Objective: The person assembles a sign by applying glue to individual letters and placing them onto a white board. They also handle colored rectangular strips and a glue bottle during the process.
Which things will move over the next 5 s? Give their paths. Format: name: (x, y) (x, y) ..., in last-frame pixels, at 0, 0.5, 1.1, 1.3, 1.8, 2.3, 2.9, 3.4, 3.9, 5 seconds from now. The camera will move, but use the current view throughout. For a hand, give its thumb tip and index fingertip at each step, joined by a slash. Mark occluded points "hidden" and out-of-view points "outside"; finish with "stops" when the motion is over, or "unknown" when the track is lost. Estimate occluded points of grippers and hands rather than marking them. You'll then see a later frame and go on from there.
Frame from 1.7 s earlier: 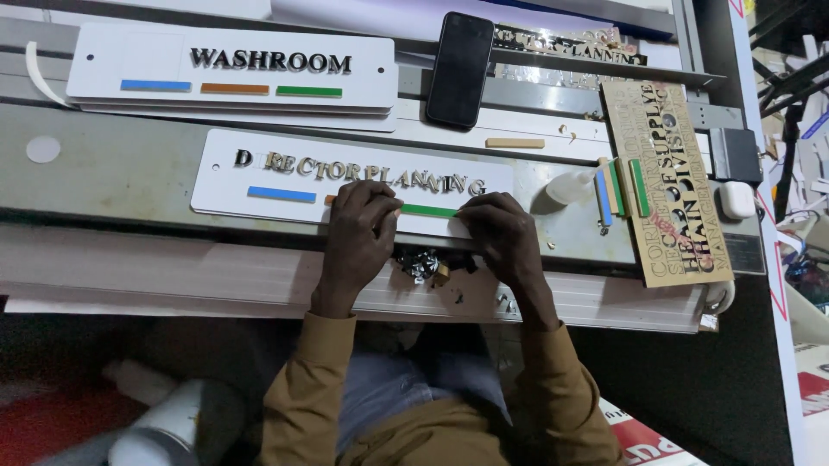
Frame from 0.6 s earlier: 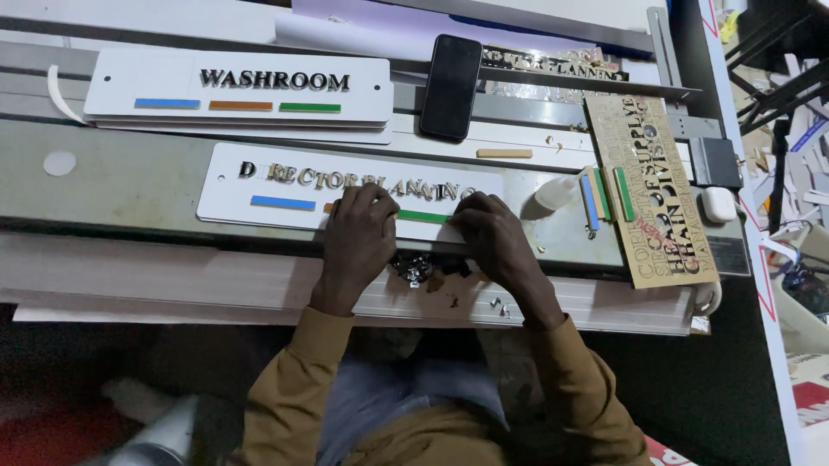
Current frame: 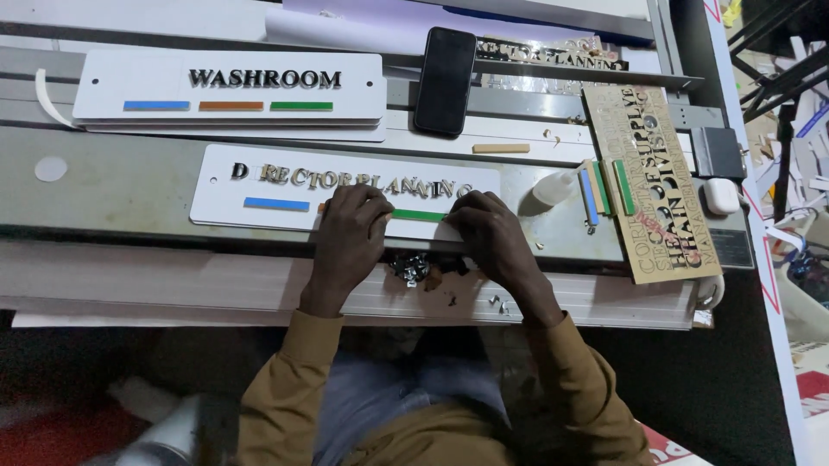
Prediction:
left hand: (384, 216)/(390, 214) (383, 216)/(390, 214) (380, 217)/(389, 215) (379, 219)/(390, 216) (380, 215)/(389, 214) (384, 216)/(391, 212) (387, 217)/(392, 214) (383, 218)/(391, 215) (383, 219)/(390, 217) (408, 235)/(434, 200)
right hand: (455, 225)/(448, 223) (455, 225)/(446, 222) (455, 224)/(446, 223) (454, 225)/(446, 223) (456, 224)/(444, 221) (455, 228)/(444, 220) (453, 220)/(440, 215) (424, 241)/(426, 221) (427, 245)/(430, 227) (434, 253)/(431, 227)

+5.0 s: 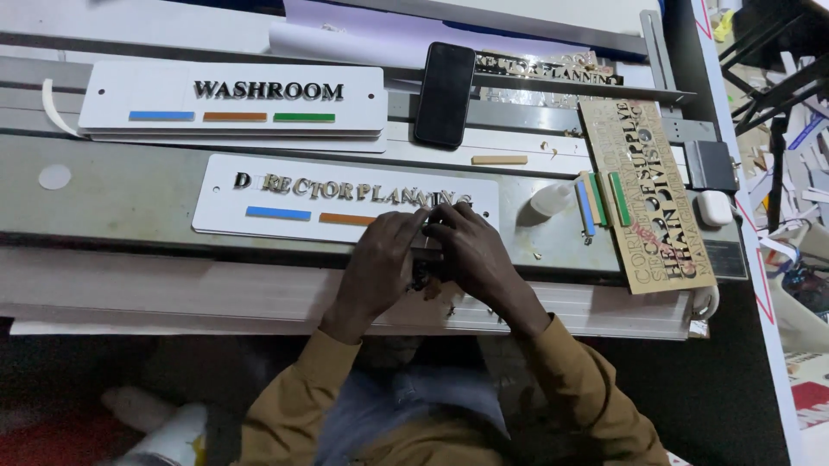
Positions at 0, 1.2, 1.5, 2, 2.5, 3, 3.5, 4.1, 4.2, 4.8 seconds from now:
left hand: (406, 244)/(432, 210) (422, 266)/(419, 254) (422, 262)/(428, 234) (431, 263)/(433, 228) (428, 266)/(434, 229) (411, 268)/(426, 241) (422, 269)/(425, 235) (419, 263)/(420, 223) (421, 259)/(419, 225) (415, 262)/(421, 230)
right hand: (432, 262)/(429, 237) (433, 261)/(436, 239) (440, 262)/(441, 245) (442, 260)/(449, 239) (443, 263)/(436, 230) (452, 254)/(439, 233) (479, 243)/(458, 222) (455, 249)/(437, 229) (456, 247)/(437, 226) (443, 256)/(436, 229)

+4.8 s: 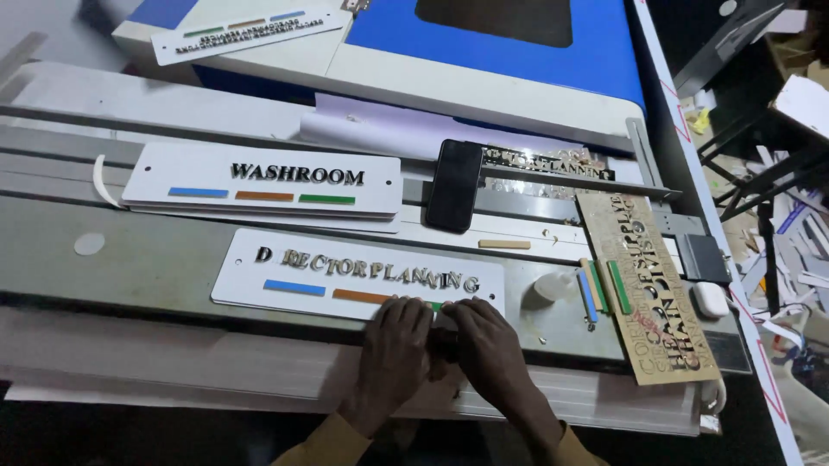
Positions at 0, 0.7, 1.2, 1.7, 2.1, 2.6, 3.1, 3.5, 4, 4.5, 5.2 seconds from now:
green rectangular strip: (435, 307) (437, 310) (431, 308) (430, 306) (435, 313) (433, 314) (430, 305) (436, 325) (442, 321) (460, 320) (485, 327)
small white glue bottle: (551, 286) (551, 286) (551, 286) (551, 286) (551, 286) (551, 286) (551, 286) (551, 286) (554, 282) (528, 309) (526, 311)
white DIRECTOR PLANNING sign board: (360, 282) (360, 282) (360, 282) (360, 282) (360, 282) (360, 282) (360, 282) (360, 282) (360, 282) (377, 287) (414, 297)
left hand: (423, 340)/(430, 309) (430, 344)/(430, 314) (429, 342)/(433, 314) (439, 355)/(433, 311) (428, 347)/(434, 314) (422, 347)/(432, 318) (443, 350)/(433, 313) (434, 340)/(434, 321) (443, 338)/(436, 321) (462, 338)/(455, 320) (484, 360)/(487, 327)
right hand: (450, 336)/(445, 309) (447, 345)/(445, 316) (447, 350)/(450, 311) (447, 345)/(446, 317) (454, 346)/(447, 322) (459, 332)/(446, 311) (457, 339)/(449, 316) (474, 345)/(464, 318) (528, 291)/(560, 263) (497, 310)/(521, 288) (501, 312)/(530, 288)

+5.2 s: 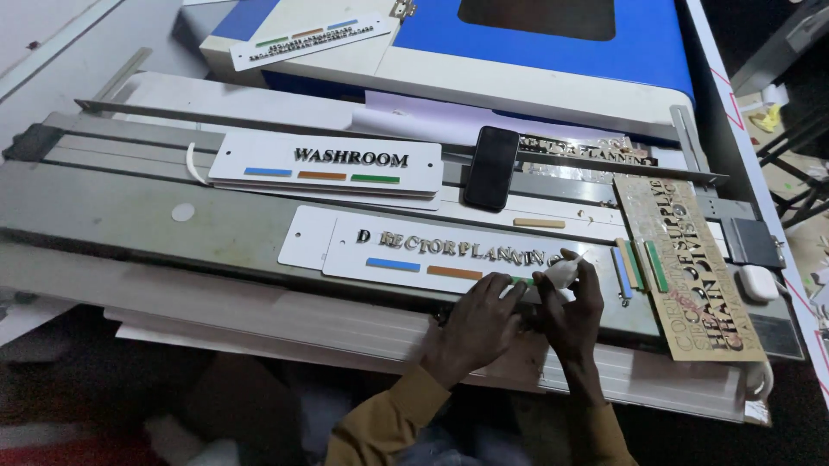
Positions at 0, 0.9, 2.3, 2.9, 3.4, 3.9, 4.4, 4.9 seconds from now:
green rectangular strip: (521, 281) (545, 273) stops
small white glue bottle: (561, 273) (461, 270) (491, 257) (490, 255) (488, 252) (491, 252) (495, 259) (497, 259)
white DIRECTOR PLANNING sign board: (455, 259) (453, 259) (466, 257) (479, 254) stops
metallic letter R: (386, 239) (386, 239) (386, 239) (396, 240) (406, 240) (400, 237) stops
left hand: (519, 317)/(523, 287) (378, 248)/(377, 219) (387, 249)/(389, 217) (393, 249)/(384, 210) (399, 253)/(406, 230) (396, 247)/(401, 221) (387, 245)/(405, 226) (389, 241)/(404, 230)
right hand: (536, 273)/(565, 250) (444, 277)/(455, 242) (474, 256)/(499, 232) (473, 255)/(495, 232) (470, 251)/(493, 229) (474, 251)/(496, 232) (475, 255)/(500, 242) (475, 257)/(500, 245)

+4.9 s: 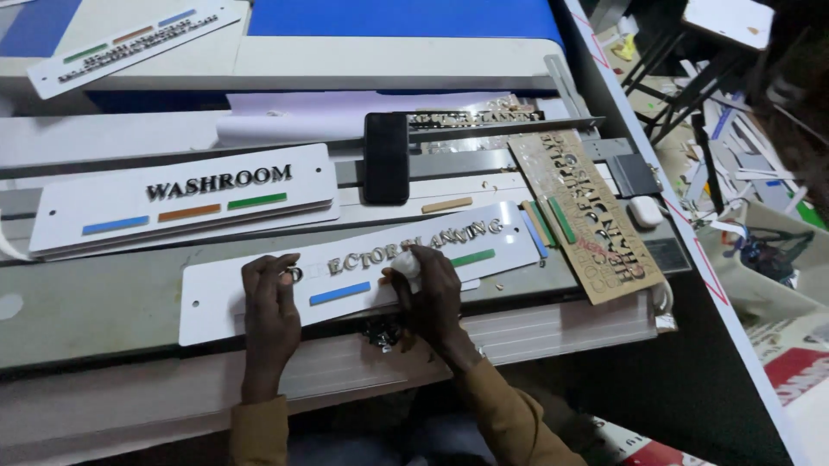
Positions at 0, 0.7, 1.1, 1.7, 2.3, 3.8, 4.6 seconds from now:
small white glue bottle: (407, 264) (477, 277) (514, 276) (499, 284) (430, 291) (363, 214) (355, 211)
metallic letter R: (286, 273) (344, 269) (338, 262) (327, 266) (308, 274) (293, 268) (272, 274)
left hand: (284, 276)/(299, 258) (337, 282)/(346, 259) (330, 277)/(334, 255) (318, 276)/(321, 255) (307, 280)/(316, 264) (298, 277)/(290, 262) (283, 279)/(271, 263)
right hand: (383, 268)/(407, 249) (459, 280)/(471, 269) (494, 278)/(506, 266) (481, 288)/(493, 269) (420, 302)/(432, 276) (364, 222)/(369, 199) (393, 229)/(395, 205)

